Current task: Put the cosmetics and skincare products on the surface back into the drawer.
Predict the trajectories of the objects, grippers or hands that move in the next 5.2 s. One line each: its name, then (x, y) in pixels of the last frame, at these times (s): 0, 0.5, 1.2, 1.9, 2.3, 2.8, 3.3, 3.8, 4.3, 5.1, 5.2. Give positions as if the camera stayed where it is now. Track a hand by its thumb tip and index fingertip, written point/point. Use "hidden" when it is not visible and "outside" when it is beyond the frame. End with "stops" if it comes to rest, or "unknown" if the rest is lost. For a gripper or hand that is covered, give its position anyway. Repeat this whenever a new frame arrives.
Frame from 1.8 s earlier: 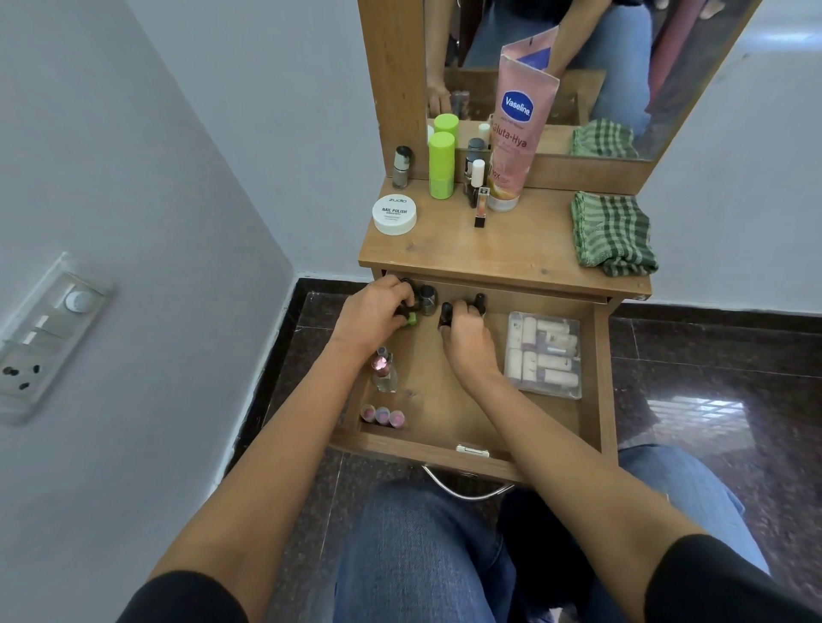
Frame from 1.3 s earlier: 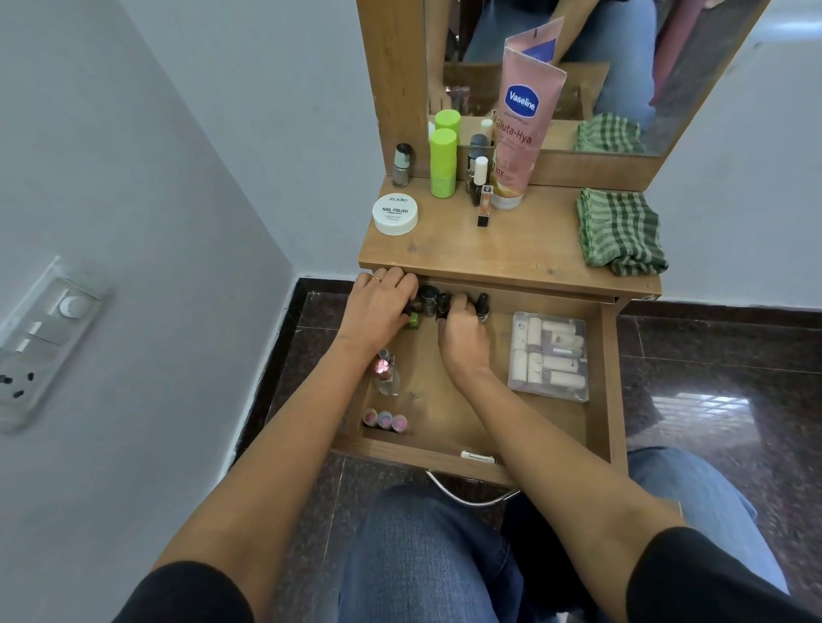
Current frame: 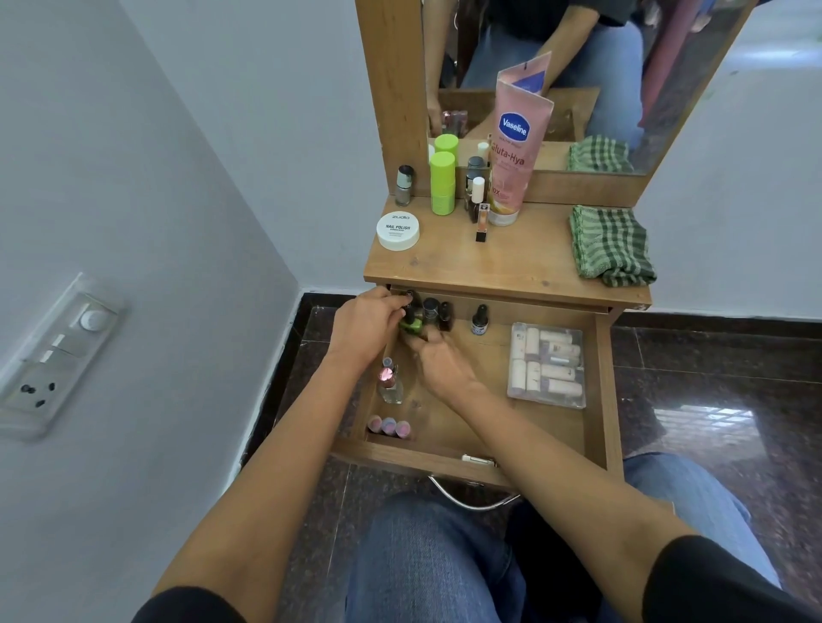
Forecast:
dark nail polish with white cap: (477, 198) (477, 198) (467, 225) (456, 254) (478, 245) (475, 247) (475, 247) (449, 301) (442, 341) (443, 330) (443, 327)
glitter nail polish with dark cap: (474, 173) (474, 173) (474, 173) (474, 173) (480, 184) (475, 188) (430, 191) (414, 319) (421, 329) (426, 324) (427, 322)
left hand: (400, 307)/(408, 291) (402, 278)/(403, 273) (421, 197)/(432, 175) (442, 170)/(455, 146) (467, 177)/(479, 160) (461, 190)/(469, 169) (423, 191)/(424, 174) (413, 322)/(413, 305) (425, 329)/(424, 311) (430, 323)/(429, 306) (430, 321)/(430, 305)
right hand: (425, 353)/(405, 329) (435, 336)/(424, 332) (485, 178)/(476, 174) (460, 237)/(461, 229) (479, 237)/(476, 227) (477, 256)/(470, 227) (479, 264)/(471, 230) (452, 308)/(455, 282) (445, 348)/(445, 331) (444, 344)/(451, 337) (444, 343)/(451, 335)

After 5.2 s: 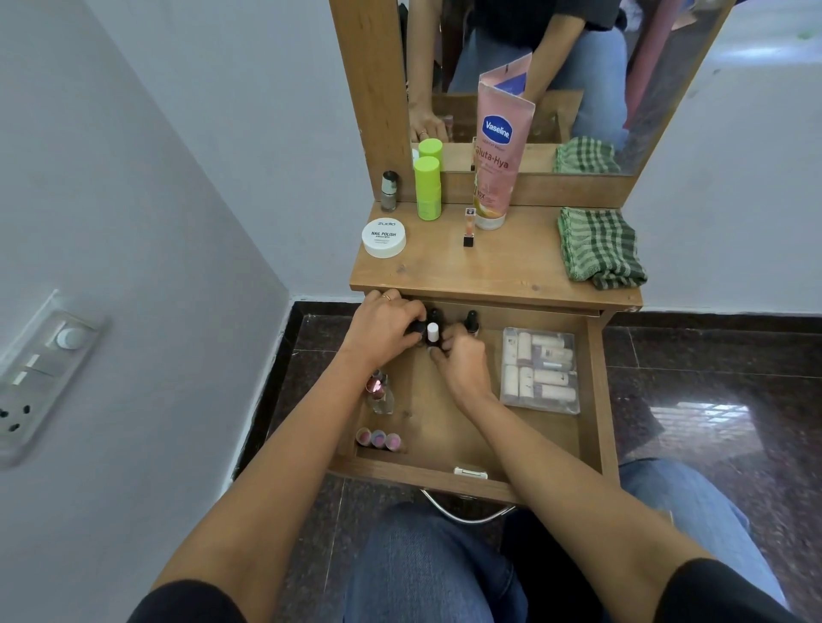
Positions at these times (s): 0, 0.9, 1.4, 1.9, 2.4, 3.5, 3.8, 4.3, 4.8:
grey nail polish with black cap: (389, 191) (389, 191) (389, 191) (388, 192) (389, 191) (371, 267) (383, 329) (402, 335) (400, 339)
slim peach lipstick with black base: (470, 229) (470, 229) (470, 229) (470, 229) (471, 230) (458, 305) (448, 354) (436, 352) (438, 353)
left hand: (418, 330)/(418, 313) (411, 325)/(408, 305) (370, 242)/(361, 228) (393, 202)/(379, 187) (400, 194)/(379, 184) (376, 267)/(370, 249) (393, 343)/(380, 326) (406, 348)/(400, 329) (402, 347)/(392, 325)
right hand: (434, 351)/(441, 342) (440, 351)/(448, 340) (439, 274)/(440, 263) (445, 256)/(448, 252) (460, 235)/(479, 226) (434, 317)/(442, 313) (430, 366)/(435, 365) (434, 363)/(432, 357) (438, 360)/(437, 346)

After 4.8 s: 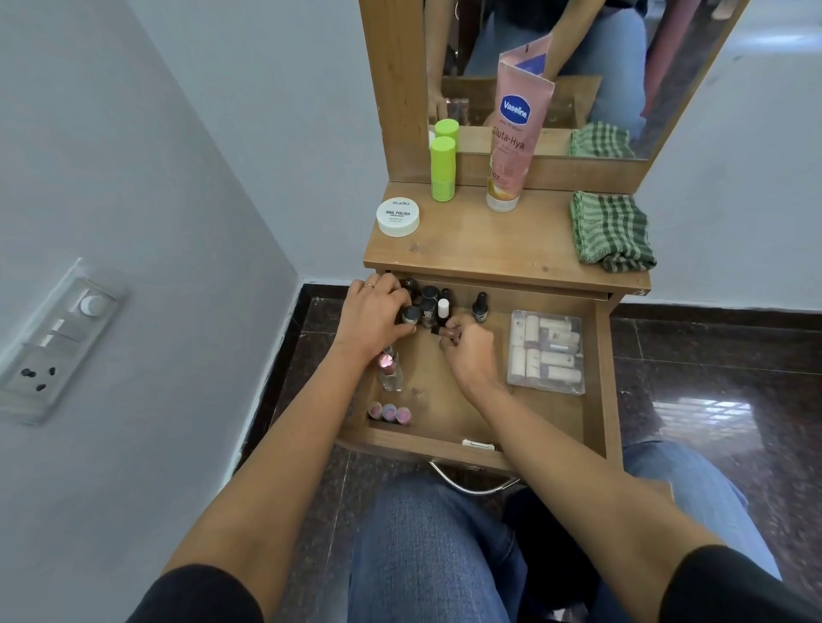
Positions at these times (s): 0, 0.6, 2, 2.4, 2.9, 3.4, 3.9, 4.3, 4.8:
lime green bottle: (443, 170) (443, 170) (443, 170) (443, 170) (443, 170) (443, 166) (454, 213) (471, 277) (489, 332)
round white jar: (398, 216) (398, 216) (398, 216) (398, 216) (398, 216) (397, 214) (401, 214) (388, 237) (425, 331)
left hand: (414, 324)/(404, 303) (415, 325)/(400, 305) (413, 314)/(395, 304) (395, 257)/(385, 263) (400, 237)/(395, 224) (407, 237)/(377, 210) (423, 224)/(384, 199) (416, 252)/(374, 221) (437, 352)/(409, 306)
right hand: (448, 339)/(447, 325) (443, 334)/(444, 331) (460, 330)/(460, 323) (464, 273)/(465, 266) (442, 202)/(467, 182) (433, 183)/(459, 173) (443, 237)/(462, 227) (462, 302)/(478, 287) (478, 357)/(496, 343)

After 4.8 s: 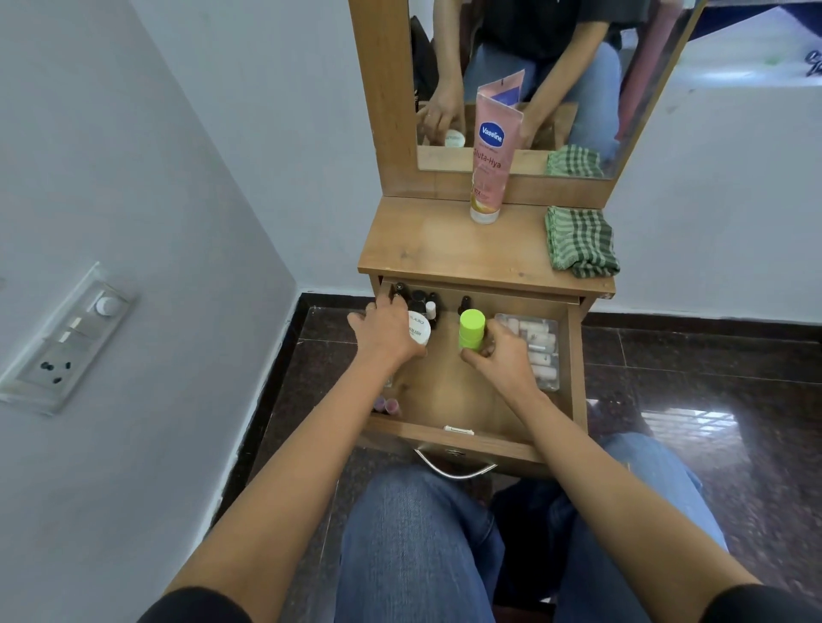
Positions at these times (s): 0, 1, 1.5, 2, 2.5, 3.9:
lime green bottle: (471, 330) (477, 333) (485, 317) stops
round white jar: (414, 329) (419, 345) (412, 349) stops
left hand: (425, 349)/(400, 308) (413, 352)/(396, 331) (428, 370)/(424, 364) (423, 374)/(418, 372) (437, 363)/(430, 357) (440, 353)/(436, 342)
right hand: (463, 354)/(479, 342) (470, 354)/(485, 328) (477, 337)/(494, 321) (481, 329)/(497, 315) (490, 334)/(501, 321) (497, 165)/(504, 167)

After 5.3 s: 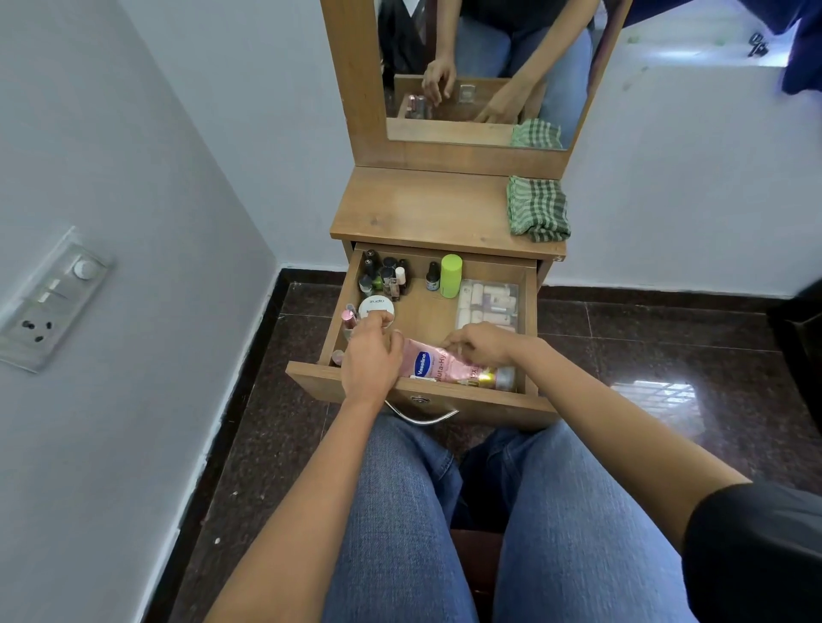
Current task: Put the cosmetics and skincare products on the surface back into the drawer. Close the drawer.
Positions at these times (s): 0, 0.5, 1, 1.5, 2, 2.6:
wooden drawer: (433, 330) (433, 330) (433, 330) (437, 312) (444, 289) (447, 271)
left hand: (393, 328)/(388, 316) (425, 368)/(399, 326) (416, 390)/(389, 334) (425, 349)/(392, 295) (429, 278)/(408, 230) (427, 250)/(410, 205)
right hand: (472, 350)/(441, 348) (473, 357)/(476, 324) (469, 394)/(475, 346) (472, 349)/(489, 302) (484, 288)/(497, 241) (494, 255)/(486, 215)

